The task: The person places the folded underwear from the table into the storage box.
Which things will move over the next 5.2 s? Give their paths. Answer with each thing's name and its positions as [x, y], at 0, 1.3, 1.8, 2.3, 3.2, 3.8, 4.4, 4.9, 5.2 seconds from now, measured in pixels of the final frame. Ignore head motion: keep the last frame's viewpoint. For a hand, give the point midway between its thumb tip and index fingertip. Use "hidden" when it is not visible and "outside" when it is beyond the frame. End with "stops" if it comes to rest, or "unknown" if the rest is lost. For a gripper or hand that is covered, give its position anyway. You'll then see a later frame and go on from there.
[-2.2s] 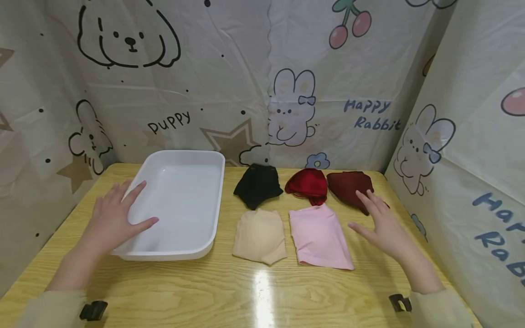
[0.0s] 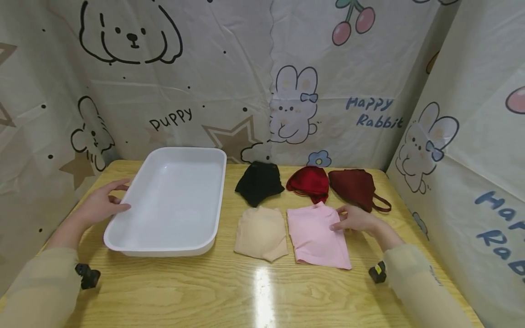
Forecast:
pink folded bra: [317, 236] [315, 239] [317, 235] [322, 231] [329, 203] [311, 183] [289, 169] [265, 158] [245, 154]
right hand: [331, 218] [317, 217] [326, 220] [331, 213] [344, 192] [328, 171] [310, 155] [289, 146] [272, 143]

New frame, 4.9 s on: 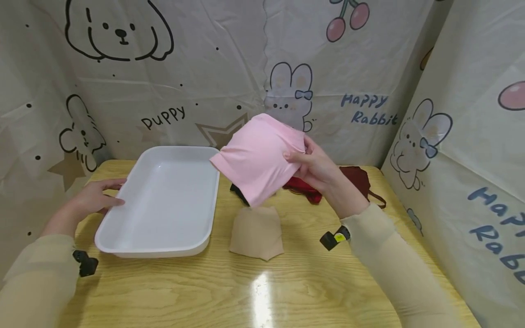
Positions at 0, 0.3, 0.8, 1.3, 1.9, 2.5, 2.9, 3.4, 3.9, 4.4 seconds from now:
pink folded bra: [259, 158] [238, 154] [219, 152] [198, 161] [171, 196] [170, 215] [169, 222] [169, 224] [169, 223] [167, 227]
left hand: [132, 190] [137, 190] [140, 192] stops
right hand: [283, 144] [266, 141] [249, 141] [227, 152] [198, 187] [193, 204] [186, 212] [183, 208] [184, 216] [190, 222]

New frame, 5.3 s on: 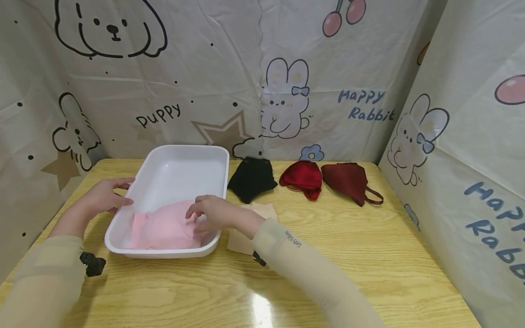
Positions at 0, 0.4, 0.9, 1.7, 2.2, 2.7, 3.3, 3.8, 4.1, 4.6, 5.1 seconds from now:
beige folded bra: [248, 233] [248, 233] [248, 233] [248, 233] [248, 233] [248, 233] [253, 229] [254, 229] [255, 229] [256, 226] [257, 222]
right hand: [193, 224] [196, 215] [216, 202] [262, 193] [270, 196] [266, 199] [260, 207] [258, 213] [258, 215] [263, 207] [264, 206]

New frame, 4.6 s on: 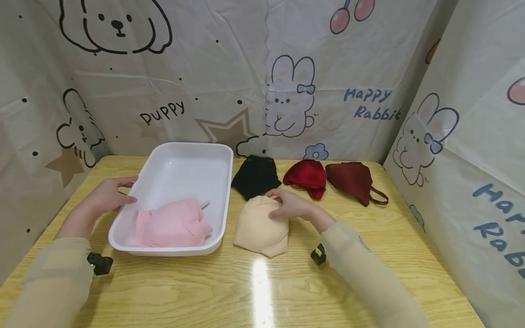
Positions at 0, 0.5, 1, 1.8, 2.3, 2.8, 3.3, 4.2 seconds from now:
beige folded bra: [262, 226] [264, 222] [264, 211] [251, 179] [235, 162] [217, 155] [206, 158] [196, 168]
right hand: [267, 206] [268, 205] [269, 192] [259, 160] [249, 143] [232, 140] [219, 145] [209, 158]

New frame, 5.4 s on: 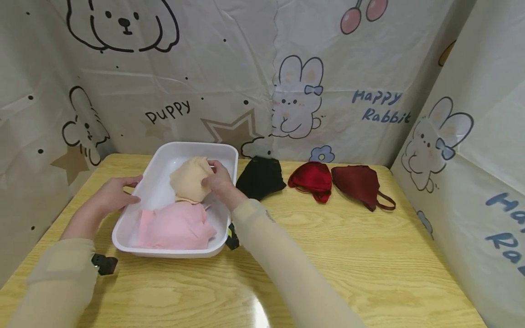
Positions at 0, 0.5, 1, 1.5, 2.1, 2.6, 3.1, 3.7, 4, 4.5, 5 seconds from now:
right hand: [205, 173] [206, 173] [204, 171] [199, 172] [202, 160] [219, 153] [257, 148] [282, 155] [281, 163] [281, 168] [275, 167]

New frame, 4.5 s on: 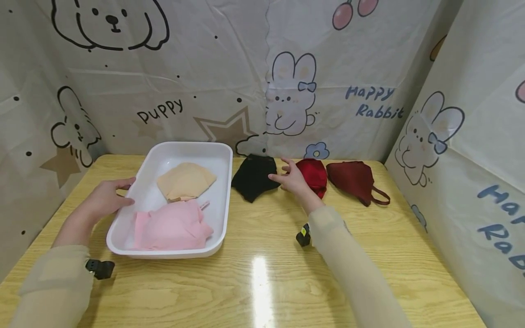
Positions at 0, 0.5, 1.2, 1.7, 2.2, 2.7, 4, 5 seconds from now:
black folded bra: [255, 178] [252, 177] [247, 176] [246, 173] [246, 175] [250, 178] [251, 152] [213, 143]
right hand: [275, 166] [270, 165] [266, 165] [259, 162] [260, 165] [263, 167] [270, 142] [235, 132]

